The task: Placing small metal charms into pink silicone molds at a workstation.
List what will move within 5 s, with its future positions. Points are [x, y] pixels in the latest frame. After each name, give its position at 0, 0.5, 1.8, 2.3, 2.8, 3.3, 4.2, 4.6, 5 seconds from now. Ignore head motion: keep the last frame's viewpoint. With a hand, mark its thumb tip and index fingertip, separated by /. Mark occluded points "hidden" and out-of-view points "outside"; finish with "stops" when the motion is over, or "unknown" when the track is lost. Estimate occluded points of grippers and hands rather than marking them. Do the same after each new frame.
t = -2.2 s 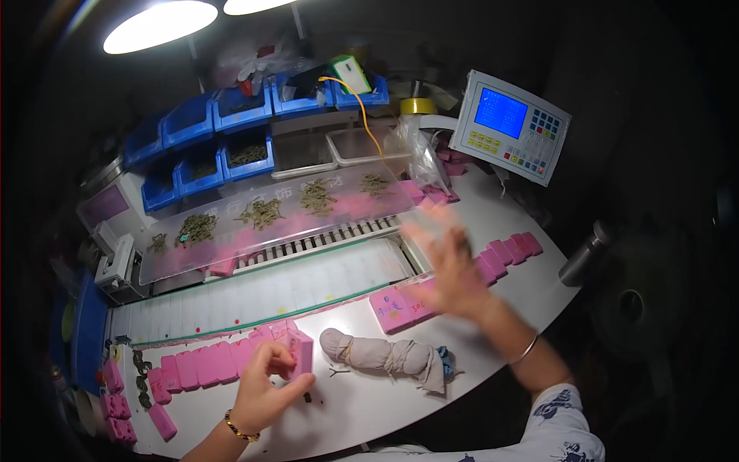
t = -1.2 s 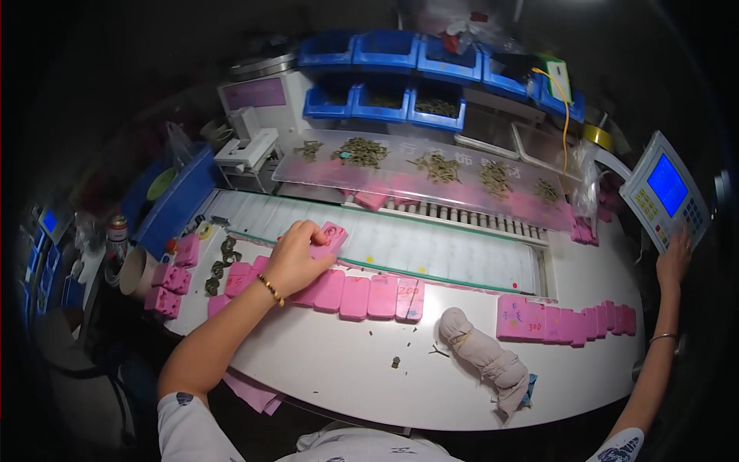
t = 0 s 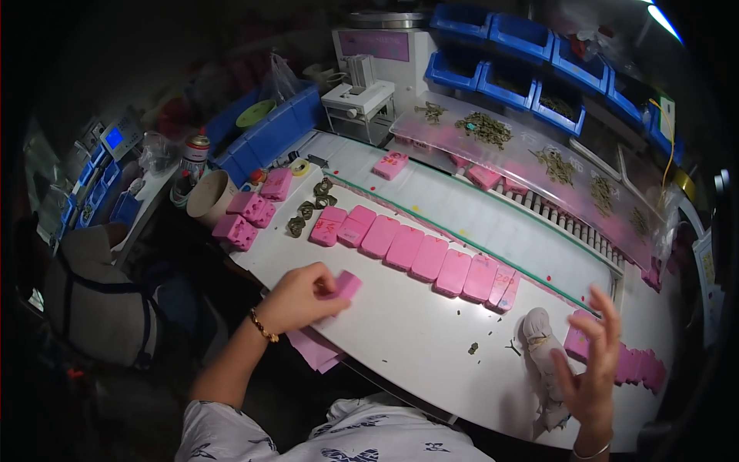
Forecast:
small pink silicone mold with yellow cavity: [343, 288] [501, 371] [485, 355] [480, 339] [474, 378] [471, 377] [438, 248] [421, 199] [415, 122]
small olive-green charm casting: hidden hidden [485, 346] [512, 345] [503, 338] [500, 336] [493, 359] hidden hidden
left hand: [338, 308]/[322, 293] [476, 384]/[526, 330] [488, 310]/[497, 332] [484, 294]/[487, 319] [500, 345]/[505, 350] [495, 347]/[497, 350] [480, 354]/[489, 350] [434, 162]/[427, 164] [421, 102]/[415, 105]
right hand: [562, 352]/[575, 322] [479, 387]/[502, 347] [477, 363]/[540, 307] [515, 350]/[545, 332] [501, 366]/[507, 359] [500, 364]/[506, 359] [491, 369]/[495, 365] [505, 358]/[513, 346] [528, 352]/[542, 334]

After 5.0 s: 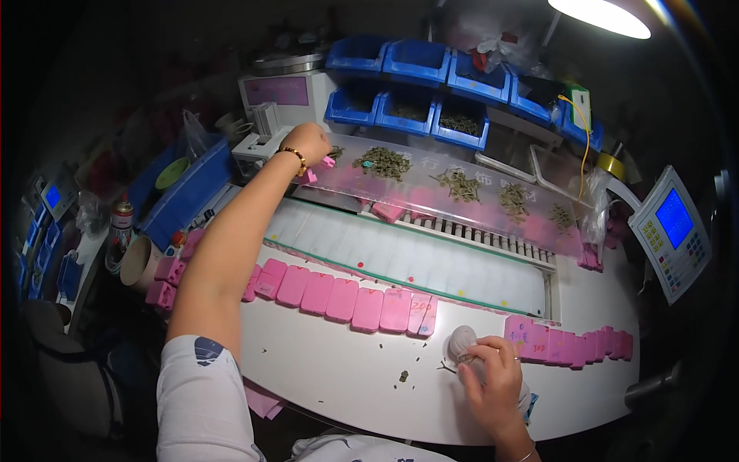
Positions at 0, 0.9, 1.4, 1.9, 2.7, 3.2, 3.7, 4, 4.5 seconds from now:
small pink silicone mold with yellow cavity: [319, 169] [402, 359] [400, 327] [411, 327] [434, 337] [452, 395] [352, 230] [347, 223] [313, 214]
tied cloth powder bag: [490, 368] [469, 365] [482, 363] [472, 374] [495, 369] stops
left hand: [326, 146]/[320, 151] [426, 299]/[443, 304] [405, 295]/[422, 301] [412, 294]/[414, 282] [432, 322]/[440, 318] [423, 419]/[447, 381] [360, 243]/[345, 227] [357, 234]/[342, 221] [319, 228]/[309, 211]
right hand: [465, 369]/[474, 351] [458, 377]/[434, 345] [471, 380]/[452, 347] [458, 392]/[432, 361] [446, 364]/[456, 329] [464, 401]/[466, 377] [575, 322]/[583, 295] [613, 306]/[620, 285] [651, 295]/[658, 285]

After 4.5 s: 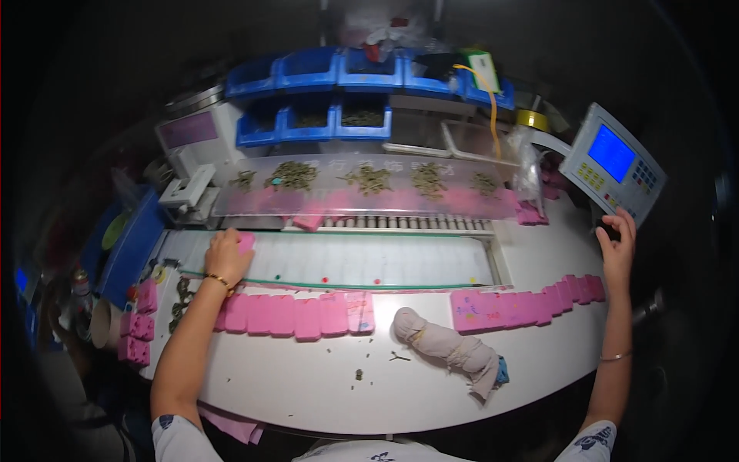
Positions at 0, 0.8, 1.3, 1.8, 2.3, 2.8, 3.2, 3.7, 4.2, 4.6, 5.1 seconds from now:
pink silicone mold with red writing: hidden hidden hidden hidden hidden hidden [257, 228] [451, 259] [491, 203] hidden hidden
small pink silicone mold with yellow cavity: [245, 241] [197, 246] [197, 246] [197, 246] [197, 246] [197, 246] [197, 246] [197, 246] hidden hidden hidden
left hand: [248, 255]/[236, 240] [288, 291]/[283, 264] [288, 293]/[287, 273] [287, 287]/[283, 268] [243, 224]/[238, 206] [239, 202]/[232, 195] [263, 231]/[247, 224] [452, 283]/[443, 246] [383, 343]/[383, 306] [322, 342]/[318, 315] [373, 334]/[376, 290]
right hand: [601, 232]/[606, 221] [609, 221]/[611, 212] [611, 226]/[611, 213] [618, 229]/[612, 208] [600, 231]/[603, 219] [527, 293]/[531, 276] [476, 299]/[475, 281] [448, 258]/[438, 253] [479, 208]/[486, 202] [479, 201]/[487, 189] [450, 313]/[446, 288]

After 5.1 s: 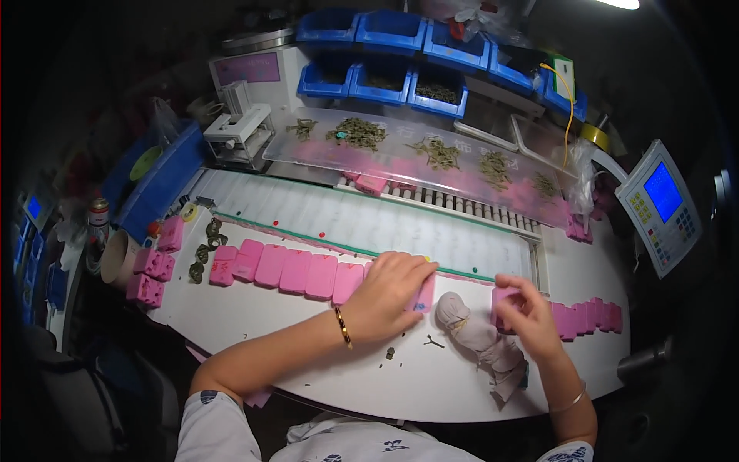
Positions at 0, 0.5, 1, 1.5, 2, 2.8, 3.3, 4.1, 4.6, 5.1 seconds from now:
pink silicone mold marked 200: [421, 293] [458, 347] [451, 356] [453, 357] [438, 353] [440, 382] [423, 357] [440, 340] [413, 354] [402, 358]
pink mold half with yellow cavity: hidden hidden hidden hidden hidden hidden hidden [382, 321] [365, 329] [350, 335]
elongated olive-green charm casting: hidden hidden hidden hidden hidden hidden hidden [440, 340] [411, 362] [397, 365]
left hand: [418, 314]/[433, 268] [439, 371]/[440, 348] [435, 383]/[430, 376] [420, 409]/[435, 376] [428, 382]/[427, 365] [395, 347]/[437, 347] [415, 382]/[422, 322] [365, 307]/[395, 303] [396, 341]/[385, 328] [404, 327]/[419, 341]
right hand: [498, 309]/[498, 282] [468, 353]/[454, 318] [448, 370]/[448, 322] [457, 360]/[443, 328] [441, 367]/[440, 323] [475, 371]/[425, 356] [409, 380]/[426, 330] [457, 338]/[446, 310] [425, 354]/[417, 333] [412, 360]/[418, 335]

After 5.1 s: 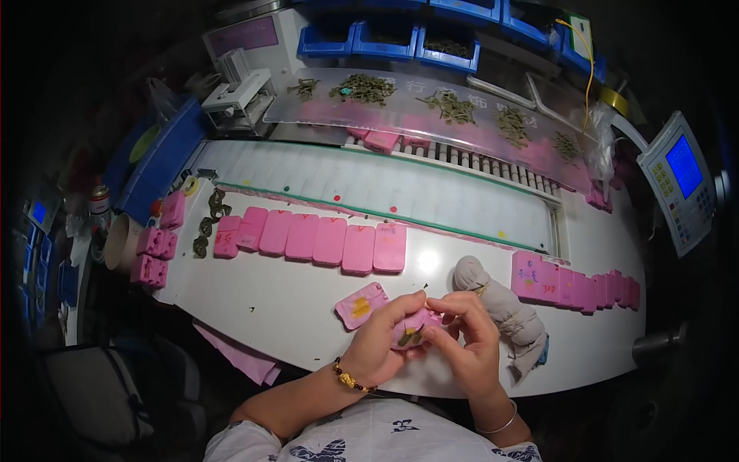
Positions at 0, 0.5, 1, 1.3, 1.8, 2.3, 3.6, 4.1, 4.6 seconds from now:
pink silicone mold marked 200: [413, 329] [409, 325] [409, 322] [410, 320] [401, 314] [410, 355] [436, 363] [461, 206] [462, 97]
elongated olive-green charm casting: [409, 336] [410, 335] [410, 332] [410, 334] [410, 355] [446, 295] [444, 325] hidden hidden
left hand: [415, 294]/[432, 310] [406, 298]/[419, 294] [403, 298]/[414, 290] [403, 297]/[414, 290] [392, 285]/[404, 280] [414, 306]/[426, 321] [445, 334]/[446, 326] [463, 123]/[453, 128] [457, 57]/[473, 87]
right hand: [424, 331]/[431, 304] [421, 340]/[427, 312] [418, 337]/[420, 319] [417, 339]/[419, 320] [420, 351]/[420, 335] [461, 308]/[477, 301] [446, 311]/[441, 317] [436, 324]/[438, 311] [478, 313]/[485, 297]

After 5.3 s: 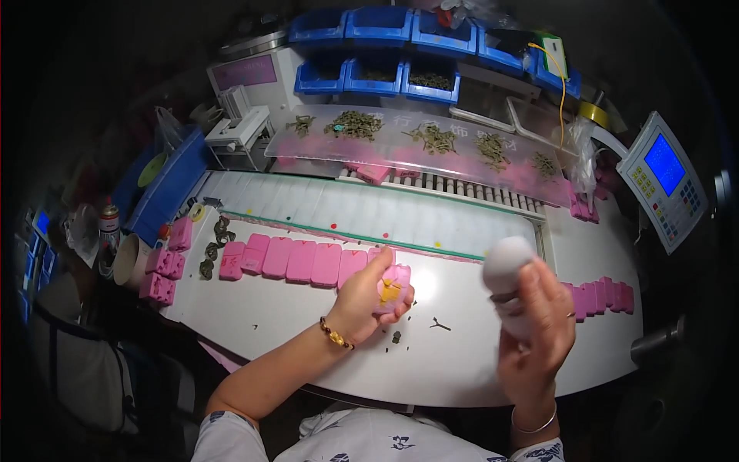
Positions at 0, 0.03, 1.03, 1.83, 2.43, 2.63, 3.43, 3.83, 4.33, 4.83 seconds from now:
pink silicone mold marked 200: [391, 289] [397, 292] [282, 270] [368, 320] [411, 337] [421, 335] [437, 322] [426, 331] [420, 327] [430, 332]
pink mold half with yellow cavity: [356, 321] [356, 321] [356, 321] [371, 326] hidden hidden hidden hidden hidden hidden
tied cloth powder bag: [520, 298] [498, 306] [413, 341] [487, 327] stops
left hand: [390, 248]/[408, 281] [391, 252]/[411, 285] [257, 238]/[293, 260] [376, 335]/[361, 317] [414, 354]/[398, 335] [416, 354]/[402, 333] [420, 352]/[396, 308] [431, 355]/[423, 308] [423, 353]/[418, 303] [424, 358]/[425, 306]
right hand: [487, 323]/[473, 281] [484, 327]/[467, 286] [385, 346]/[354, 324] [435, 348]/[436, 315] [405, 353]/[414, 305] [418, 347]/[428, 298] [464, 310]/[437, 300] [446, 319]/[421, 311] stops

